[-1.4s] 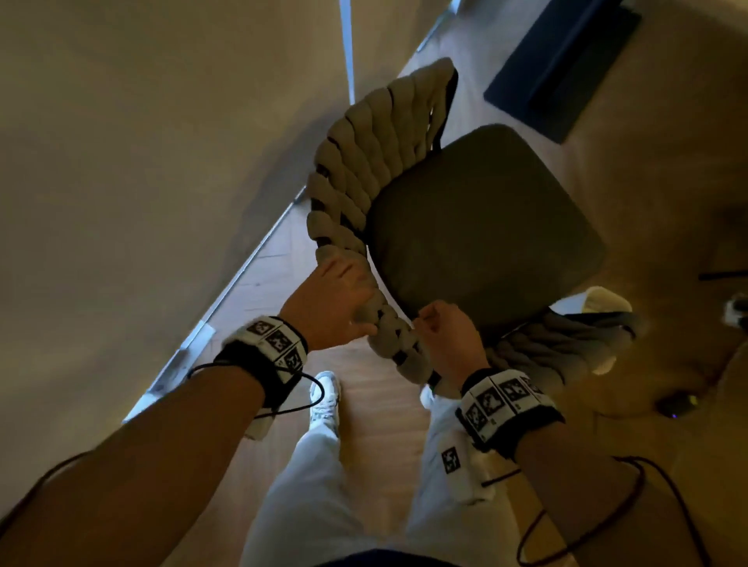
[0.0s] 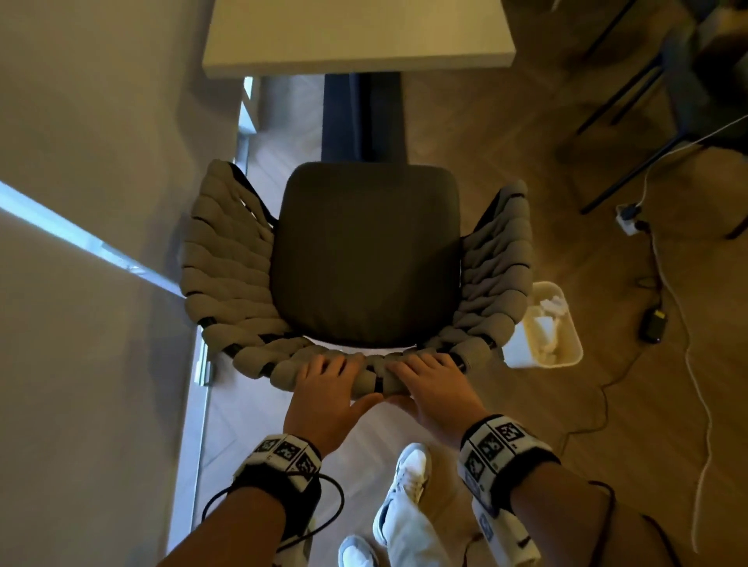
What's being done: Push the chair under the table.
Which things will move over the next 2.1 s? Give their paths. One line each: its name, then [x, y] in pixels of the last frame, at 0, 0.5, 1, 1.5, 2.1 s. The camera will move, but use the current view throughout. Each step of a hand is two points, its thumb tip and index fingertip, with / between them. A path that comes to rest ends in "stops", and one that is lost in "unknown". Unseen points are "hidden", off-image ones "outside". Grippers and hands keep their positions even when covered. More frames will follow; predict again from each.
gray chair with woven backrest: [363, 271] [371, 192] [365, 125] [356, 93] [351, 81]
left hand: [383, 389]/[363, 365] [393, 300]/[374, 290] [394, 225]/[376, 221] [383, 166]/[367, 170] [368, 150]/[357, 138]
right hand: [385, 400]/[386, 368] [399, 310]/[396, 284] [397, 232]/[393, 212] [389, 169]/[387, 154] [388, 145]/[385, 129]

